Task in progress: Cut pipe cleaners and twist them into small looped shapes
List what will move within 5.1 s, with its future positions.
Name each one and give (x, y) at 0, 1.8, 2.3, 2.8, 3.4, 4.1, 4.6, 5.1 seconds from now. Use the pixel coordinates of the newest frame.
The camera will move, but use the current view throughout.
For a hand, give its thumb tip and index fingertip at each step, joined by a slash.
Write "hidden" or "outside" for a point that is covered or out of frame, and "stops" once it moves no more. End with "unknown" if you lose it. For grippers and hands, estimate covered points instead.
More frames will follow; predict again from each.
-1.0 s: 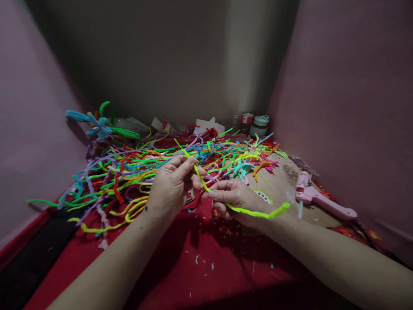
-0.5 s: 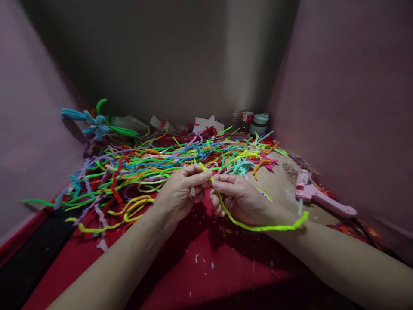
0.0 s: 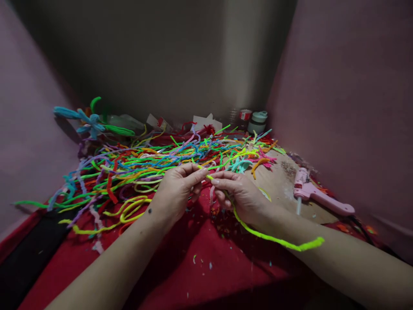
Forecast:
neon yellow pipe cleaner: (244, 226) (250, 228) (253, 229) (254, 230) (255, 231) (255, 236) stops
red-handled scissors: hidden hidden (180, 197) (181, 197) (182, 196) (185, 199) (187, 202) (188, 202)
right hand: (211, 183)/(210, 181) (214, 182)/(212, 182) (217, 186)/(213, 184) (216, 188)/(215, 189) (215, 189)/(217, 194) (213, 190)/(216, 193) (214, 189)/(220, 196) (215, 190)/(220, 197)

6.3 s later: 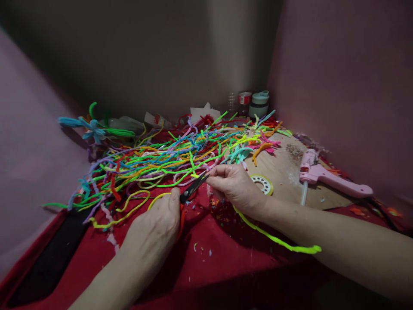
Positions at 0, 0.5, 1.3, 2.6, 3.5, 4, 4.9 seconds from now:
left hand: (165, 211)/(176, 196) (163, 213)/(176, 195) (157, 210)/(171, 192) (159, 207)/(170, 188) (161, 206)/(172, 187) (161, 207)/(171, 187) (165, 208)/(174, 194)
right hand: (208, 182)/(210, 188) (207, 183)/(211, 189) (207, 170)/(215, 178) (207, 177)/(220, 186) (208, 181)/(220, 190) (212, 184)/(223, 194) (211, 184)/(222, 192)

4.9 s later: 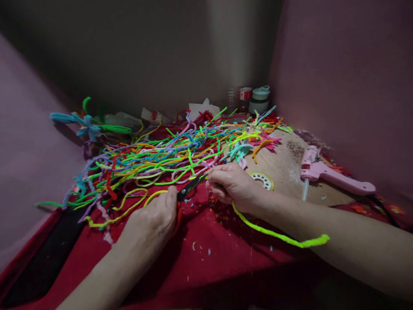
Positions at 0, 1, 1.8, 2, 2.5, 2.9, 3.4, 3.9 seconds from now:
neon yellow pipe cleaner: (250, 225) (248, 227) (246, 225) (244, 227) (243, 231) (233, 213) (236, 207) (205, 196)
red-handled scissors: (181, 195) (162, 168) (162, 177) (167, 192) (174, 189) (181, 185) stops
left hand: (163, 207)/(172, 192) (192, 177)/(186, 168) (179, 186)/(174, 178) (164, 196)/(167, 185) (199, 177)/(198, 187) (184, 169)/(177, 184) (183, 171)/(188, 170) (158, 163)/(161, 163)
right hand: (210, 182)/(221, 190) (194, 182)/(207, 189) (197, 178)/(203, 183) (195, 176)/(204, 180) (196, 185)/(203, 192) (196, 187)/(194, 200) (197, 183)/(195, 193) (193, 196)/(192, 207)

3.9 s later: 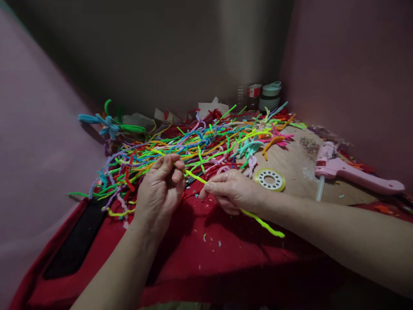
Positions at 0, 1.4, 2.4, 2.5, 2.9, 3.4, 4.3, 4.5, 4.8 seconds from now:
neon yellow pipe cleaner: (216, 189) (182, 178) (210, 176) (210, 177) (205, 176) (191, 168) (191, 167) stops
left hand: (172, 157)/(175, 157) (151, 154)/(152, 154) (209, 170)/(212, 170) (212, 174)/(213, 172) (210, 175)/(212, 170) (206, 171)/(207, 169) (205, 169)/(203, 178) (202, 168)/(197, 182) (203, 169)/(189, 187)
right hand: (204, 188)/(203, 199) (203, 194)/(202, 207) (210, 169)/(212, 181) (209, 173)/(211, 183) (207, 180)/(209, 192) (207, 180)/(212, 183) (205, 186)/(208, 187) (204, 188)/(210, 193) (204, 186)/(207, 193)

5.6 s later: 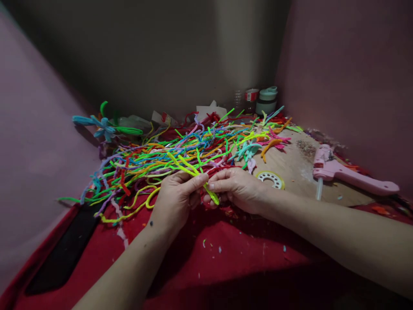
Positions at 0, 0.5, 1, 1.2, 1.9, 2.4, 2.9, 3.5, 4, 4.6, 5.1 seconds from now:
neon yellow pipe cleaner: (197, 176) (198, 174) (200, 174) (200, 175) (202, 193) (199, 192) (200, 193) (200, 192) (199, 184) (198, 186) (207, 197)
left hand: (209, 174)/(193, 189) (209, 175)/(201, 185) (209, 175)/(203, 184) (210, 175)/(204, 185) (202, 188)/(211, 184) (202, 194)/(204, 201) (201, 190)/(197, 193) (202, 194)/(202, 202) (197, 181)/(195, 194) (195, 182)/(190, 195) (201, 188)/(197, 199)
right hand: (205, 190)/(209, 192) (207, 186)/(210, 189) (209, 186)/(210, 190) (209, 185)/(211, 190) (209, 191)/(213, 195) (205, 199)/(213, 206) (207, 194)/(208, 201) (203, 197)/(209, 201) (203, 189)/(206, 197) (205, 187)/(202, 194) (206, 191)/(203, 197)

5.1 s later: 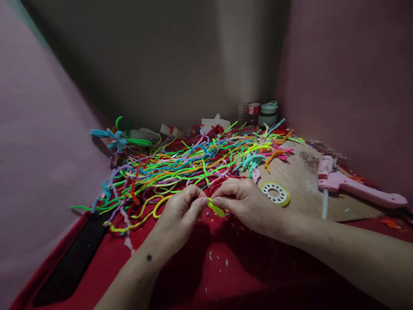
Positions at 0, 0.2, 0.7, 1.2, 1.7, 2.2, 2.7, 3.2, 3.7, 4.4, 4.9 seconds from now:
neon yellow pipe cleaner: (214, 207) (213, 207) (213, 209) (216, 212) (218, 190) (217, 180) (229, 175) (230, 175) (229, 180) stops
left hand: (208, 198)/(204, 209) (209, 196)/(206, 206) (212, 193)/(207, 205) (215, 196)/(211, 206) (223, 200)/(224, 219) (225, 191)/(221, 208) (236, 185)/(229, 202) (231, 194)/(225, 202) (228, 186)/(224, 190) (231, 192)/(227, 201) (229, 188)/(230, 196)
right hand: (213, 201)/(210, 207) (210, 207)/(209, 212) (206, 208)/(213, 213) (206, 213)/(219, 220) (213, 191)/(221, 198) (213, 181)/(221, 189) (224, 173)/(232, 178) (224, 173)/(229, 178) (223, 179)/(227, 186) (225, 183)/(229, 188) (224, 183)/(227, 187)

